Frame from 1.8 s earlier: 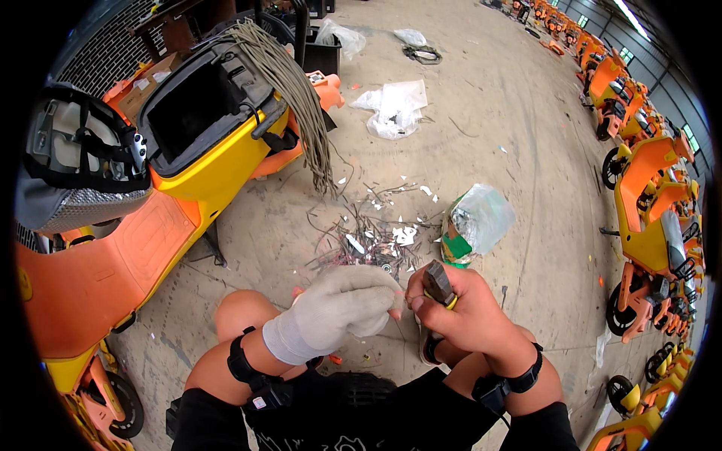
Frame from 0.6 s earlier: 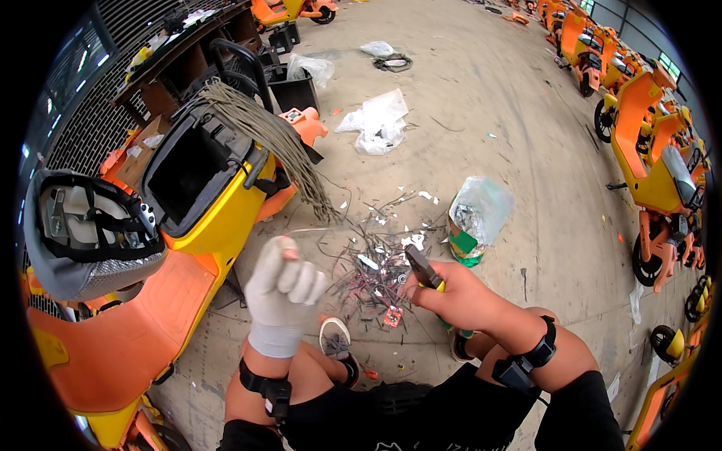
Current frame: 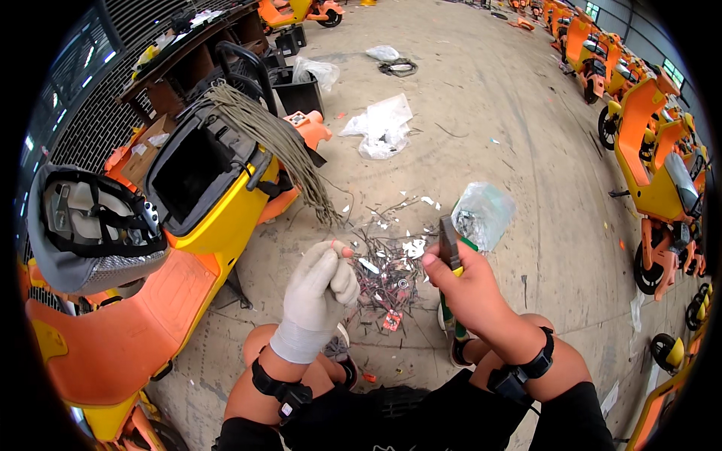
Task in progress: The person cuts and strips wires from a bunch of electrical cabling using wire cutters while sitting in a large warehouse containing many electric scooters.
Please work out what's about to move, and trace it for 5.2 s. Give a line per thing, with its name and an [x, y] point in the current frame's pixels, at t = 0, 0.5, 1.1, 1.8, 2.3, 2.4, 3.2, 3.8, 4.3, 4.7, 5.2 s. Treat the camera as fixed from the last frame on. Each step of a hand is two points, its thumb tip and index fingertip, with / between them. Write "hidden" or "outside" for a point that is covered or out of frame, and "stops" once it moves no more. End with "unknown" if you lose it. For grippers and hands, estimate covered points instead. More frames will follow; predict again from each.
pliers with green and yellow handles: [453, 262] [436, 276] [438, 281] [475, 252] [477, 242] [475, 241] [475, 237] [496, 229] [407, 340] [419, 319] [437, 296]
thin stripped wire strand: [368, 256] [392, 278] [403, 293] [418, 277] [419, 275] [418, 275] [421, 275] [452, 236] [371, 284] [352, 251] [380, 269]
left hand: [332, 252]/[349, 252] [402, 300]/[407, 302] [410, 313]/[413, 309] [386, 303]/[391, 307] [387, 309]/[391, 306] [385, 309]/[390, 308] [388, 308]/[390, 313] [401, 303]/[413, 315] [355, 247]/[379, 243] [365, 263]/[380, 263] [383, 286]/[387, 292]
right hand: [423, 261]/[422, 263] [406, 276]/[400, 273] [406, 282]/[407, 279] [441, 253]/[454, 251] [448, 248]/[462, 246] [447, 247]/[462, 245] [454, 237]/[466, 231] [468, 229]/[480, 223] [401, 321]/[394, 321] [401, 327]/[394, 312] [409, 303]/[409, 280]

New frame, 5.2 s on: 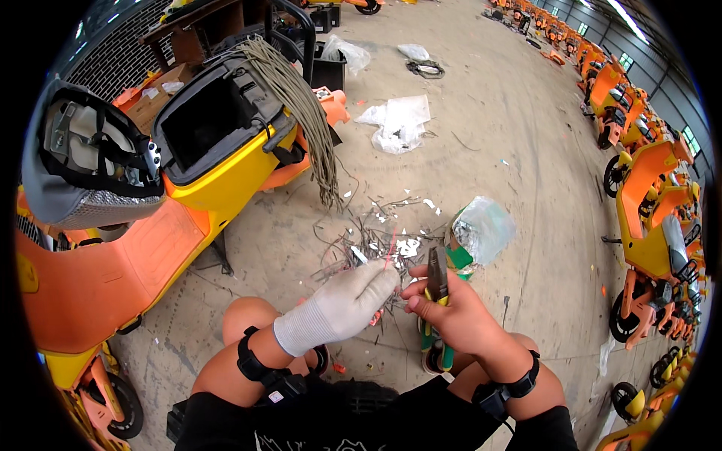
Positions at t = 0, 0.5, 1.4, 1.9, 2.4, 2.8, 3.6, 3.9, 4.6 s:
pliers with green and yellow handles: [439, 298] [423, 309] [423, 307] [425, 310] [430, 337] [429, 343] [427, 333] [426, 338] [477, 285]
thin stripped wire strand: [390, 259] [405, 302] [406, 310] [409, 319] [408, 340] [403, 341] [408, 334] [406, 342] [394, 324]
left hand: [391, 277]/[391, 284] [401, 313]/[394, 324] [402, 317]/[392, 332] [404, 314]/[408, 321] [397, 346]/[402, 358] [393, 354]/[402, 363] [400, 341]/[402, 353] [395, 352]/[397, 362] [385, 333]/[387, 342]
right hand: [411, 299]/[413, 277] [398, 321]/[400, 301] [404, 320]/[404, 293] [409, 325]/[408, 297] [406, 362]/[401, 352] [406, 368]/[392, 359] [402, 353]/[392, 337] [405, 362]/[394, 355] [438, 296]/[437, 268]

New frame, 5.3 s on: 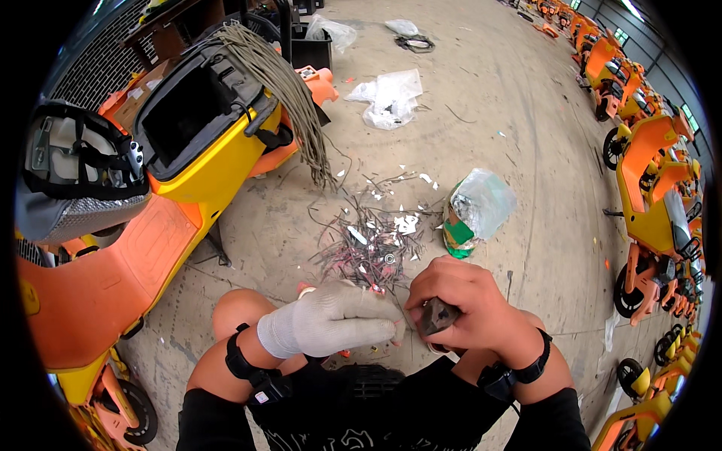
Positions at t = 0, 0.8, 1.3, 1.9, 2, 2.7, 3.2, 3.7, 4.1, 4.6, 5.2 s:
pliers with green and yellow handles: [438, 316] [429, 304] [411, 317] [426, 285] [429, 284] [461, 242] [392, 301] [426, 273] [443, 306] [481, 245] [429, 275]
thin stripped wire strand: [400, 311] [386, 282] [390, 282] [392, 289] [392, 289] [336, 230] [362, 251] [397, 273] [406, 299] [434, 231] [406, 262]
left hand: [389, 332]/[394, 339] [370, 238]/[397, 277] [381, 279]/[396, 274] [376, 286]/[398, 244] [373, 284]/[395, 241] [315, 227]/[336, 187] [348, 243]/[367, 220] [379, 279]/[398, 270] [366, 304]/[392, 285] [351, 246]/[341, 222] [406, 280]/[417, 240]
right hand: [419, 326]/[413, 305] [431, 305]/[400, 279] [419, 319]/[393, 297] [404, 304]/[409, 287] [405, 303]/[409, 288] [435, 247]/[436, 243] [403, 303]/[367, 267] [411, 282]/[408, 261] [420, 289]/[415, 306] [454, 234]/[451, 246] [422, 288]/[416, 263]

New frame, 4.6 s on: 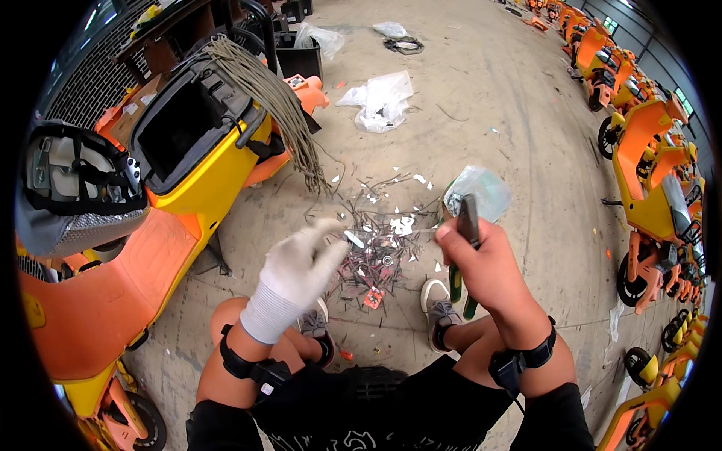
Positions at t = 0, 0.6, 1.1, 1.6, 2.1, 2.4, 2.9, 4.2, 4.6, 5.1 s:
pliers with green and yellow handles: [468, 242] [417, 275] [440, 269] [423, 300] [428, 279] [431, 299] [427, 308] [416, 304] [424, 304] [437, 259]
thin stripped wire strand: [421, 231] [394, 263] [397, 271] [394, 289] [399, 285] [397, 280] [385, 283] [390, 284] [400, 296] [392, 276]
left hand: [341, 250]/[330, 227] [395, 280]/[403, 241] [374, 290]/[380, 282] [389, 289]/[394, 258] [386, 292]/[390, 285] [376, 295]/[383, 282] [375, 283]/[384, 288] [382, 285]/[390, 294] [378, 304]/[380, 302] [374, 265]/[393, 282]
right hand: [441, 233]/[439, 245] [412, 287]/[403, 263] [408, 276]/[415, 278] [431, 301]/[409, 286] [409, 296]/[406, 290] [408, 270]/[407, 289] [417, 294]/[395, 285] [424, 299]/[395, 283] [402, 293]/[396, 301] [408, 274]/[412, 278]

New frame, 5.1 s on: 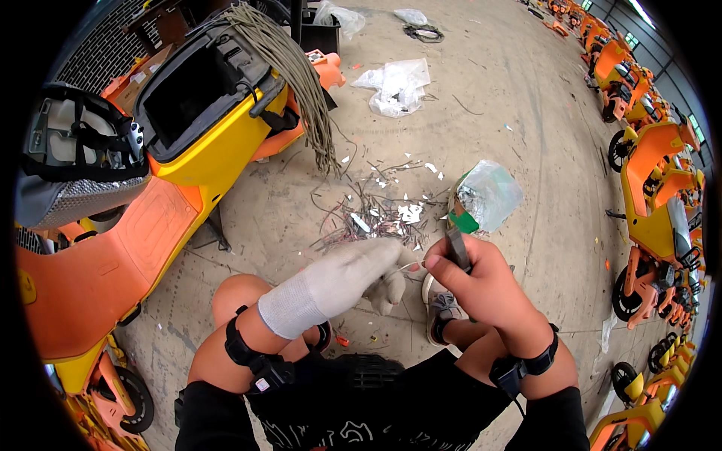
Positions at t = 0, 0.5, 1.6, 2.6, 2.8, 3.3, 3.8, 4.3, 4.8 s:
pliers with green and yellow handles: [459, 251] [463, 265] [487, 224] [487, 225] [486, 229] [483, 232] [491, 228] [465, 227] [468, 262]
thin stripped wire strand: [412, 265] [405, 266] hidden hidden hidden hidden hidden [391, 146] [442, 229]
left hand: [396, 252]/[411, 271] [401, 264]/[405, 273] [244, 251]/[234, 212] [252, 325]/[249, 327] [252, 325]/[250, 327] [252, 326]/[250, 328] [210, 297]/[208, 292] [376, 167]/[386, 159] [430, 232]/[433, 236]
right hand: [429, 264]/[431, 269] [442, 266]/[435, 238] [478, 183]/[479, 197] [475, 189]/[478, 199] [475, 192]/[477, 202] [472, 197]/[475, 207] [474, 197]/[474, 202] [481, 181]/[477, 197] [465, 217]/[453, 235]

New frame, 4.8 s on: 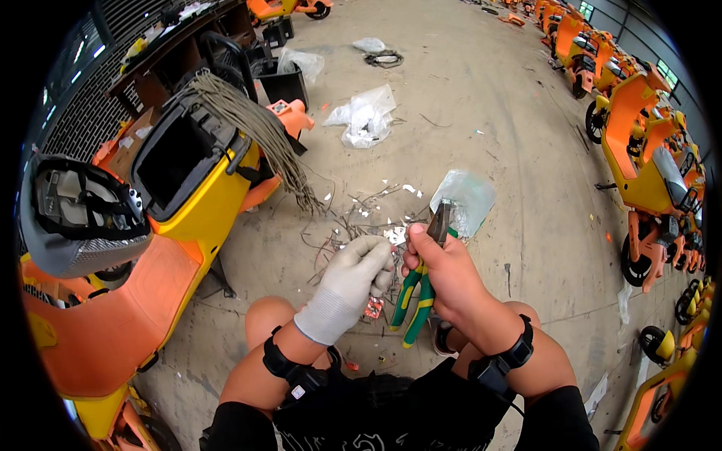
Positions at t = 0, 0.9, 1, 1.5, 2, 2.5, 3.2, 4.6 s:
pliers with green and yellow handles: [426, 266] [418, 257] [418, 258] [419, 252] [426, 247] [423, 255] [395, 288] [397, 275]
thin stripped wire strand: [397, 241] [386, 239] [384, 239] [382, 239] [368, 231] [379, 243] [379, 255] [366, 240]
left hand: [387, 246]/[393, 250] [377, 245]/[391, 244] [376, 244]/[389, 245] [374, 243]/[386, 248] [368, 241]/[375, 246] [372, 249]/[382, 254] [371, 259]/[380, 264] [368, 254]/[368, 257]
right hand: [414, 226]/[409, 245] [390, 236]/[388, 247] [388, 239]/[387, 247] [387, 243]/[389, 252] [397, 235]/[391, 244] [395, 265]/[389, 240] [398, 274]/[380, 261] [397, 281]/[383, 254]

